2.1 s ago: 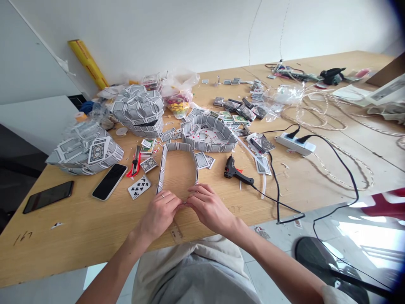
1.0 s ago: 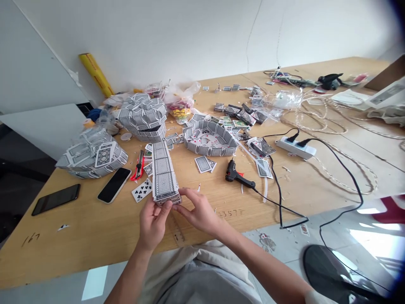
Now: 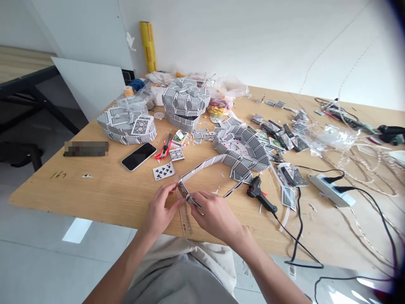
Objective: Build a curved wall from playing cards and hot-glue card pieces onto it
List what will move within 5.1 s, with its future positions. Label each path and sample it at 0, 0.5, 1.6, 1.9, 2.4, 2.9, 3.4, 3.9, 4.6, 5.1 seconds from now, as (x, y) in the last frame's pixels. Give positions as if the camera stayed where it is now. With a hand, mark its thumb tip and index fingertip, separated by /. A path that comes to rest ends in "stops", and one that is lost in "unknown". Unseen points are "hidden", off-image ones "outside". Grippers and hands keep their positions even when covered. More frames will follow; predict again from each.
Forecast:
left hand: (182, 198)/(179, 184) (182, 201)/(179, 187) (189, 194)/(186, 181) (190, 194)/(187, 181) (188, 193)/(186, 182) (188, 194)/(186, 182) (189, 193)/(187, 181) (190, 193)/(185, 183) (189, 192)/(185, 181) (189, 192)/(189, 182)
right hand: (194, 204)/(193, 207) (188, 208)/(188, 207) (187, 183)/(187, 186) (185, 183)/(189, 188) (185, 184)/(188, 188) (184, 184)/(187, 188) (187, 184)/(188, 187) (187, 181)/(188, 185) stops

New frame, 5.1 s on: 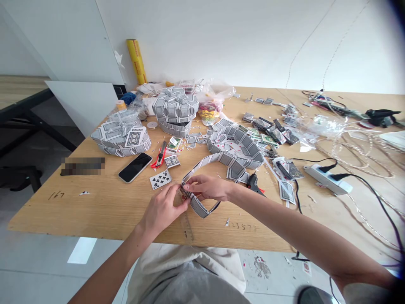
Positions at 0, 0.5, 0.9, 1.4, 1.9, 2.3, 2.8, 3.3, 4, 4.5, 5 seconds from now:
right hand: (180, 190)/(186, 189) (180, 188)/(185, 189) (180, 187)/(185, 189) (186, 186)/(187, 188) (185, 187)/(186, 189) (185, 187)/(185, 190) (184, 188)/(185, 190) (185, 188)/(185, 189) (192, 196)/(183, 190) stops

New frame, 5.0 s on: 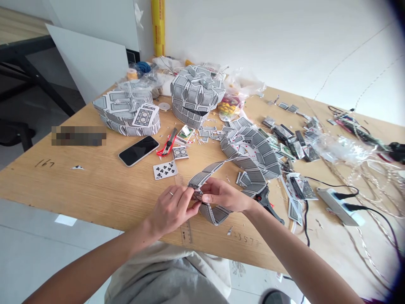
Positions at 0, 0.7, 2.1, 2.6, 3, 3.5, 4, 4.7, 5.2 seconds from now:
left hand: (197, 200)/(197, 192) (197, 200)/(193, 190) (192, 194)/(191, 188) (194, 197)/(195, 189) (194, 201)/(196, 195) (195, 202)/(197, 197) (194, 202)/(196, 199) (191, 203)/(194, 205) (192, 207)/(195, 208)
right hand: (204, 199)/(191, 189) (198, 191)/(195, 190) (195, 187)/(193, 186) (202, 195)/(195, 188) (205, 201)/(194, 190) (205, 199)/(193, 189) (203, 203)/(193, 193) (201, 209)/(191, 196) (204, 213)/(192, 198)

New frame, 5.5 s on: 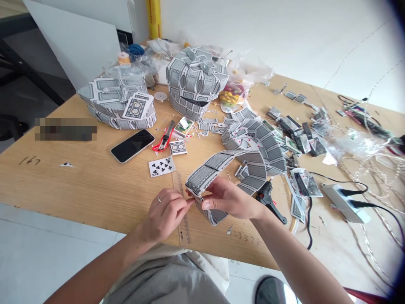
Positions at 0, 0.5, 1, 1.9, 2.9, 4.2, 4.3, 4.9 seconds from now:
curved wall of playing cards: (226, 183) (228, 186) (231, 185) (234, 185) (234, 184) (238, 188) stops
left hand: (189, 201)/(189, 205) (191, 201)/(195, 195) (192, 195)/(195, 190) (188, 191)/(188, 190) (190, 191)/(193, 182) (196, 194)/(200, 181) stops
right hand: (203, 209)/(191, 191) (202, 201)/(192, 188) (196, 193)/(192, 185) (198, 190)/(193, 181) (197, 188)/(194, 181) (200, 192)/(198, 187) stops

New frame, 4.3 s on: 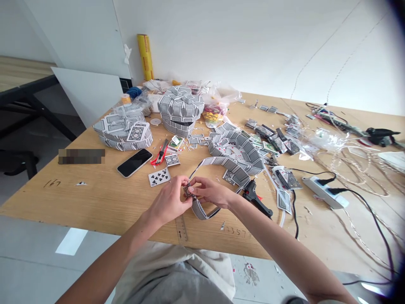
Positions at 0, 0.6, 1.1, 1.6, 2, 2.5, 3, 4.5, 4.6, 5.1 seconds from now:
left hand: (188, 195)/(188, 182) (188, 196)/(188, 182) (188, 196)/(188, 187) (186, 194)/(188, 188) (187, 194)/(188, 190) (187, 194)/(187, 187) (186, 193)/(188, 188) (200, 194)/(190, 184) stops
right hand: (188, 189)/(189, 189) (187, 191)/(189, 191) (191, 185)/(191, 187) (189, 185)/(190, 187) (189, 185)/(190, 187) (191, 183)/(192, 185) (190, 183)/(191, 185) (203, 189)/(193, 183) stops

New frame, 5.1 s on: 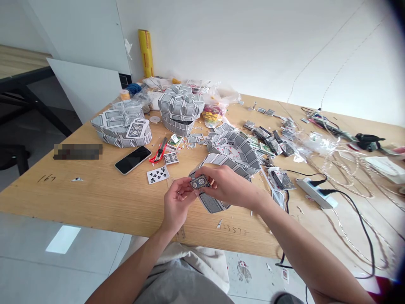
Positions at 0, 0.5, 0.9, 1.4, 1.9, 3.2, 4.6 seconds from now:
left hand: (200, 190)/(191, 180) (198, 192)/(195, 202) (195, 193)/(195, 204) (195, 194)/(195, 205) (193, 195)/(194, 206) (191, 189)/(190, 185) (202, 193)/(194, 182)

